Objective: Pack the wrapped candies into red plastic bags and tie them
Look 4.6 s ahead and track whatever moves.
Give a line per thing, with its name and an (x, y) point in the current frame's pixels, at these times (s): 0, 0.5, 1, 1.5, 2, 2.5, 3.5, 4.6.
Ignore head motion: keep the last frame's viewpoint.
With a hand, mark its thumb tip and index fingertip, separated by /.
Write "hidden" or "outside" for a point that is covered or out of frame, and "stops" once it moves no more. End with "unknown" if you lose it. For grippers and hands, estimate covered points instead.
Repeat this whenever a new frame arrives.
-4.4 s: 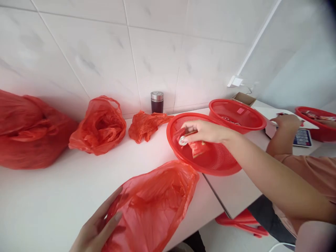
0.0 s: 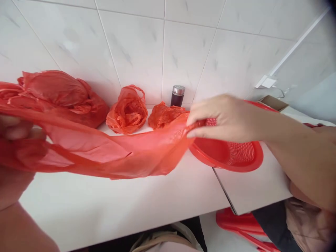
red plastic bag: (118, 150) (119, 139) (132, 151) (139, 142) (147, 147) (142, 152) (144, 156) (144, 158)
right hand: (188, 137)/(192, 137) (195, 89)/(186, 90) (142, 88)/(127, 83) (156, 120)/(156, 122) (148, 120)/(141, 116) (157, 122)/(155, 130) (157, 135)/(154, 138) (154, 143)/(153, 131)

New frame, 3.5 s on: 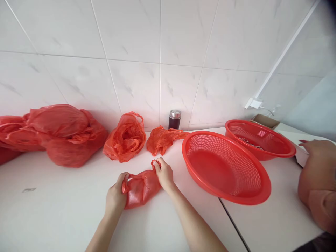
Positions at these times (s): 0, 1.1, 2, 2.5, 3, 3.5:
red plastic bag: (142, 188) (142, 190) (140, 186) (144, 209) (144, 205) (148, 210)
left hand: (126, 180)/(130, 179) (129, 183)/(135, 181) (130, 184)/(133, 179) (139, 193)/(139, 187) (134, 194)/(140, 190) (141, 194)/(145, 187)
right hand: (156, 162)/(153, 165) (153, 171)/(152, 157) (152, 172)/(147, 171) (150, 190)/(150, 187) (152, 186)/(150, 186) (153, 178)/(150, 177)

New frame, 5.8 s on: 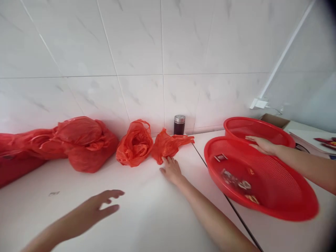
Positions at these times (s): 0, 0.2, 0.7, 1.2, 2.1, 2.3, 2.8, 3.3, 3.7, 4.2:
red plastic bag: (165, 148) (165, 156) (181, 211) (187, 213) (173, 199) (176, 206) (176, 209) (171, 234) (160, 216) (166, 220)
red plastic bag: hidden hidden (184, 164) (170, 149) stops
left hand: (115, 201)/(120, 191) (154, 185)/(159, 173) (168, 158)/(169, 150) (169, 155)/(169, 150) (145, 188)/(150, 181) (165, 217)/(163, 182) (124, 241)/(129, 213) (146, 218)/(144, 221) (129, 227)/(127, 221) (132, 209)/(141, 205)
right hand: (162, 167)/(163, 157) (160, 187)/(162, 169) (190, 218)/(184, 212) (195, 221)/(186, 214) (196, 208)/(192, 202) (175, 208)/(167, 204) (196, 210)/(190, 187) unknown

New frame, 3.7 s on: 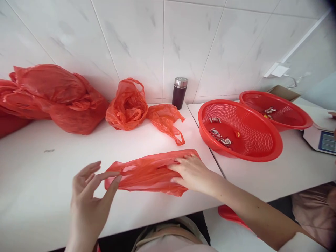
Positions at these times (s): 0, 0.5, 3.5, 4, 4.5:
red plastic bag: (153, 173) (159, 176) (178, 174) (177, 175) (176, 176)
handful of red wrapped candies: hidden hidden (223, 121) (219, 123) (211, 126)
left hand: (123, 180)/(121, 176) (127, 167)/(136, 164) (147, 178)/(140, 161) unknown
right hand: (173, 179)/(168, 169) (183, 196)/(183, 196) (293, 106)/(274, 106) (316, 100)/(291, 103) (224, 127)/(219, 126)

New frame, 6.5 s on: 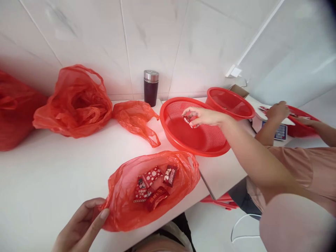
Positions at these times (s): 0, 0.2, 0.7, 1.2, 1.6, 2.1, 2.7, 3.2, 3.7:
red plastic bag: hidden (150, 191) (143, 192) (142, 190) (144, 190) (144, 188) (145, 188) (145, 185) (145, 184)
handful of red wrapped candies: (164, 186) (164, 186) (164, 186) (164, 186) (164, 186) (164, 186) (164, 186) (145, 200) (160, 179)
handful of red wrapped candies: (191, 118) (159, 163) (143, 183) (142, 176) stops
right hand: (193, 125)/(185, 119) (169, 164)/(150, 164) (156, 179)/(145, 173) (156, 161)/(150, 156) (160, 160)/(152, 156) (162, 159)/(155, 153) (164, 161)/(156, 158) (155, 189)/(149, 183) (161, 172)/(158, 166)

